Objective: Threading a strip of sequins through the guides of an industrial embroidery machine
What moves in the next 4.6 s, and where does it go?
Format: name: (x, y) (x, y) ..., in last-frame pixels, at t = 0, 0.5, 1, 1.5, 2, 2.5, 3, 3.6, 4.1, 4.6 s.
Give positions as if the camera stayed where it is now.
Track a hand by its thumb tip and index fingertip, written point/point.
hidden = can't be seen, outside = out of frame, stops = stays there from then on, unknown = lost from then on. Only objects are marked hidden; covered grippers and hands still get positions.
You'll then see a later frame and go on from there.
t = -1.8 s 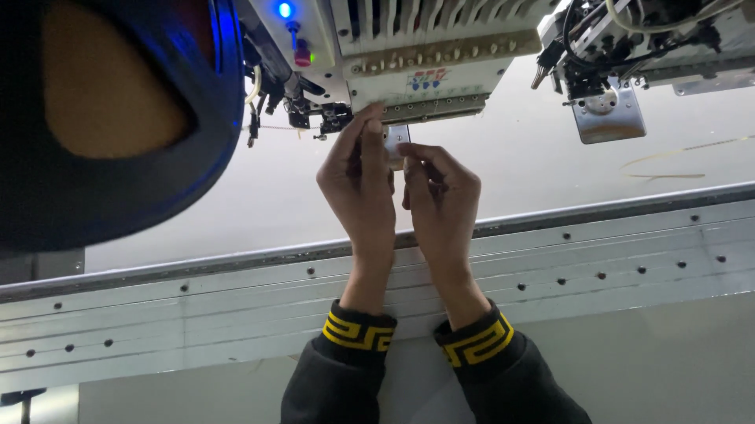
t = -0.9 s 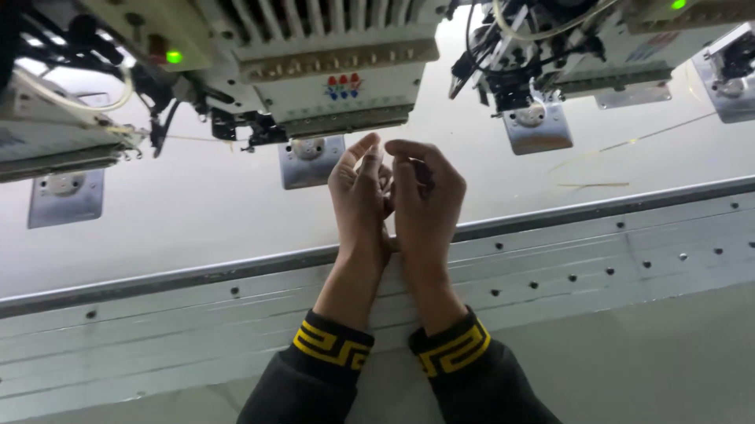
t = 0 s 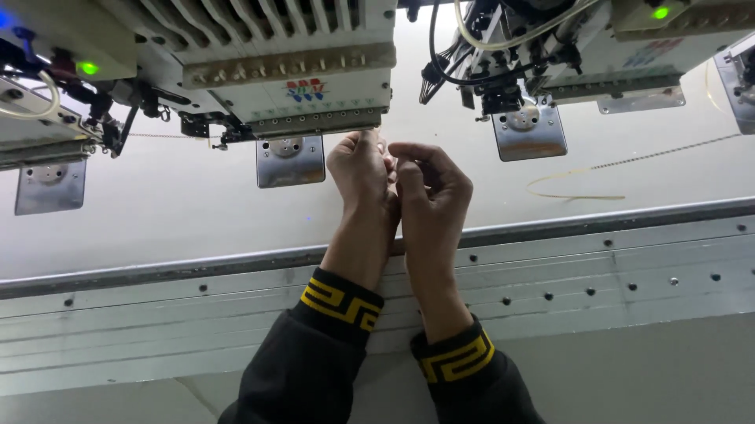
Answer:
left hand: (373, 129)/(380, 148) (368, 123)/(378, 134) (386, 203)/(395, 211) (363, 206)/(371, 202) (405, 218)/(417, 227) (362, 203)/(376, 200) (374, 196)/(376, 178) (396, 210)/(396, 230) (386, 212)/(394, 231) (383, 225)/(383, 235)
right hand: (406, 163)/(392, 148) (402, 163)/(390, 150) (394, 158)/(385, 145) (385, 199)/(369, 195) (407, 153)/(386, 147) (385, 195)/(375, 188) (398, 240)/(382, 227) (374, 160)/(358, 157) (367, 141)/(347, 131) (369, 142)/(350, 138)

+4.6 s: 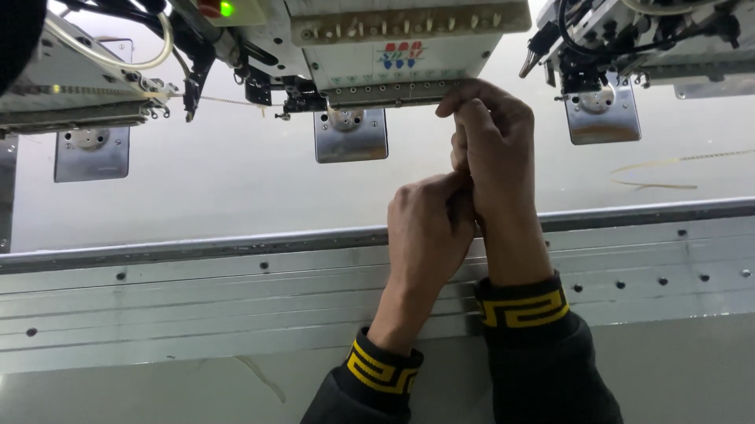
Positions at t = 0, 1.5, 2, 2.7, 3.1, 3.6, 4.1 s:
thin white thread: hidden hidden hidden (340, 145) (191, 172) (83, 178) (45, 215)
left hand: (462, 205)/(462, 215) (450, 187)/(463, 185) (400, 166)/(421, 162) (326, 140)/(333, 130) (179, 164)/(165, 164) (131, 187)/(146, 207) (164, 191)/(170, 216)
right hand: (459, 115)/(438, 110) (463, 107)/(438, 94) (444, 104)/(426, 118) (359, 137)/(351, 146) (220, 157)/(216, 166) (125, 150)/(132, 152) (113, 190)/(103, 193)

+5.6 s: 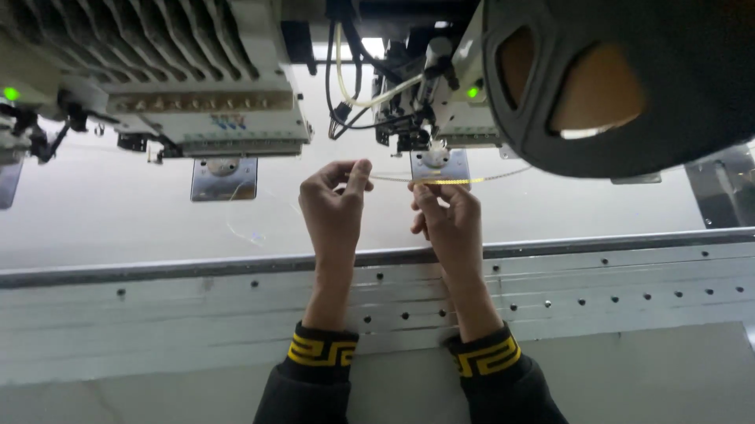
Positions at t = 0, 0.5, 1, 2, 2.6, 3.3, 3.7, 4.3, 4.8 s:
gold sequin strip: (439, 181) (436, 181) (435, 184) (432, 212) (438, 206) (426, 191) (422, 188) (422, 182) (419, 182)
left hand: (364, 159)/(369, 166) (359, 151)/(363, 158) (368, 150)/(367, 154) (395, 156)/(390, 164) (365, 147)/(371, 156) (354, 151)/(357, 154) stops
right hand: (420, 186)/(412, 187) (402, 190)/(399, 163) (404, 192)/(406, 150) (388, 205)/(401, 155) (402, 195)/(406, 159) (386, 212)/(392, 148) (381, 210)/(387, 151) stops

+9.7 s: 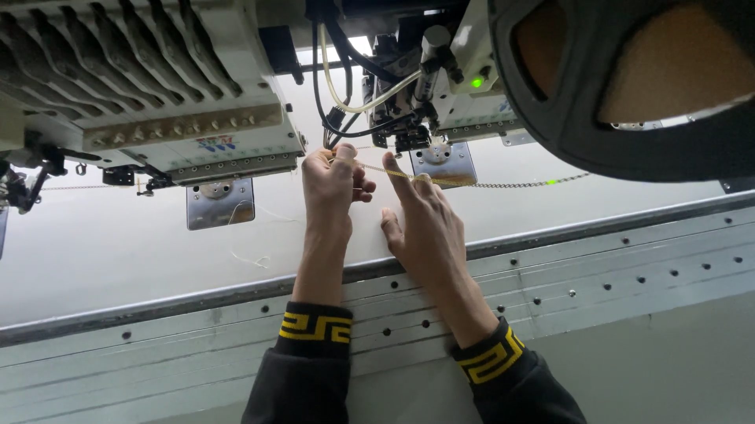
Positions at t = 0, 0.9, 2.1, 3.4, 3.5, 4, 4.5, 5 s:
gold sequin strip: (415, 178) (417, 179) (423, 192) (436, 193) (433, 198) (429, 222) (426, 223) (427, 213)
left hand: (352, 150)/(357, 157) (350, 149)/(357, 155) (376, 144)/(378, 156) (379, 150)/(386, 148) (378, 148)/(386, 148) (378, 148)/(387, 148) (378, 149)/(387, 148) (377, 144)/(378, 148)
right hand: (390, 213)/(388, 150) (389, 213)/(387, 151) (386, 214)/(387, 153) (386, 211)/(420, 140) (391, 203)/(426, 139) (381, 210)/(406, 141) stops

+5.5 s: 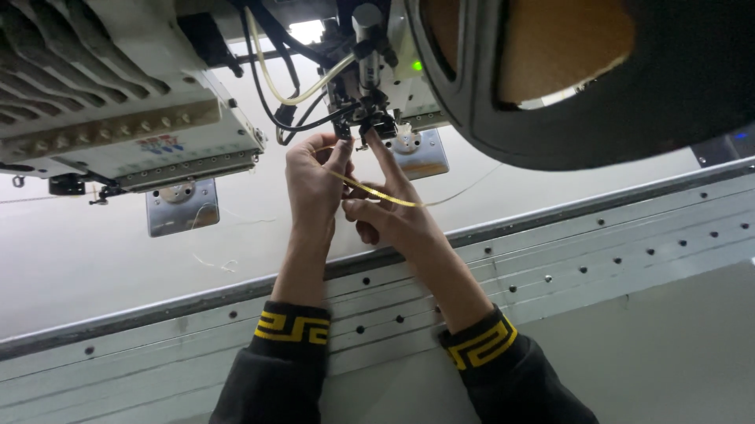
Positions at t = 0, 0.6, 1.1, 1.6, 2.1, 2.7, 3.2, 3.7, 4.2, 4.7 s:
gold sequin strip: (396, 201) (391, 184) (389, 188) (382, 185) (379, 182) (380, 184) (392, 178) stops
left hand: (348, 136)/(351, 137) (350, 140)/(350, 137) (346, 138)/(347, 139) (348, 145)/(350, 139) (348, 143)/(348, 138) (364, 153)/(366, 163) (404, 147)/(410, 147) (410, 135)/(411, 133) (401, 138)/(412, 138) (409, 143)/(420, 149)
right hand: (344, 205)/(367, 133) (344, 200)/(361, 135) (394, 182)/(398, 129) (391, 187)/(395, 126) (390, 186)/(400, 129) (383, 184)/(388, 166) (426, 157)/(423, 147) (454, 153)/(451, 147) (454, 153)/(452, 143) (450, 149)/(445, 141)

